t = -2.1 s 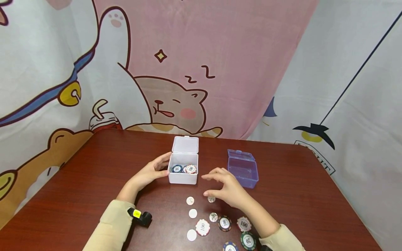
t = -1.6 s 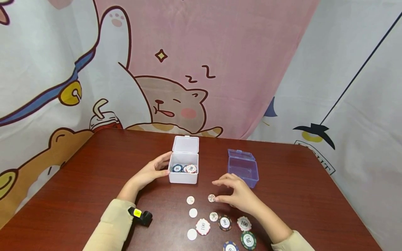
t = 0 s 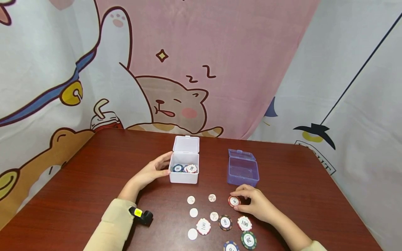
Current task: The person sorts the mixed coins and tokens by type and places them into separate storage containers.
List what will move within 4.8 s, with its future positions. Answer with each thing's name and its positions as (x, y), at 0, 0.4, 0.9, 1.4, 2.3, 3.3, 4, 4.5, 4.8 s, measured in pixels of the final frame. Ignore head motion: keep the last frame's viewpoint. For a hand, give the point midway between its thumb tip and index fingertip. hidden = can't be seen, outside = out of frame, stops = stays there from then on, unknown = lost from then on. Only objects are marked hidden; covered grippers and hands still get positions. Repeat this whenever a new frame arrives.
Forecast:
red poker chip: (234, 202) (233, 201) (226, 198) (218, 191) (204, 177) (191, 163) (188, 162) (187, 172) (187, 172)
right hand: (236, 202) (235, 202) (228, 198) (221, 192) (207, 177) (193, 164) (190, 164) (191, 163) (194, 163)

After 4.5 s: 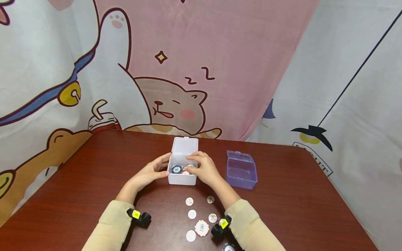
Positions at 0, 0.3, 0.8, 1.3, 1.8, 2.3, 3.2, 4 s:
right hand: (190, 164) (192, 164) (200, 167) (202, 181) (203, 196) (205, 212) (204, 231) (204, 228)

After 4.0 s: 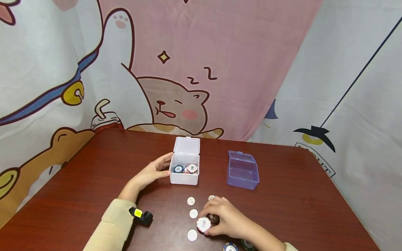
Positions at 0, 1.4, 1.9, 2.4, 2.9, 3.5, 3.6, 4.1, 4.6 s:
white poker chip: (203, 224) (200, 192) (196, 180) (193, 168) (190, 163) (189, 166) (189, 166) (187, 171) (187, 171)
right hand: (206, 227) (203, 194) (198, 181) (195, 170) (192, 164) (191, 166) (191, 166) (193, 164) (200, 169)

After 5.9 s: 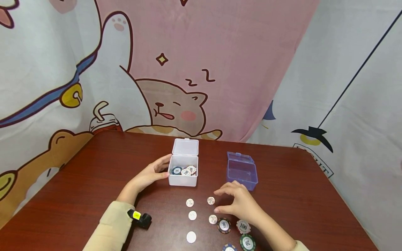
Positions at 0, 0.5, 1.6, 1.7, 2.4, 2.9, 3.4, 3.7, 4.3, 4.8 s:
black poker chip: (224, 225) (224, 225) (224, 225) (224, 224) (222, 216) (217, 203) (209, 192) (204, 186) (197, 175) (192, 168)
right hand: (219, 203) (223, 216) (226, 228) (226, 227) (224, 218) (219, 205) (211, 194) (207, 187) (199, 177) (194, 170)

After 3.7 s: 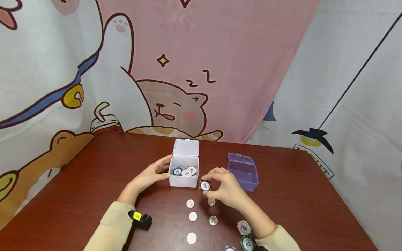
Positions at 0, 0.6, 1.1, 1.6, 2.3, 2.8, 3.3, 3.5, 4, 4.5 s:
black poker chip: (205, 186) (197, 176) (192, 169) (190, 166) (189, 172) stops
right hand: (207, 187) (200, 177) (194, 170) (192, 167) (192, 166) (198, 166) (206, 174) (209, 179) (218, 191) (228, 204)

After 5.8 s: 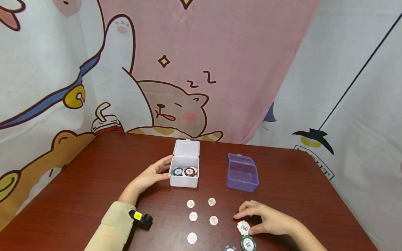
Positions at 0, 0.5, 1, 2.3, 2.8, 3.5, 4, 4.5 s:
white poker chip marked 100: (244, 227) (245, 228) (244, 227) (223, 207) (213, 194) (201, 176) (193, 167) (189, 164)
right hand: (246, 226) (248, 230) (247, 230) (226, 209) (215, 197) (203, 179) (196, 169) (192, 165)

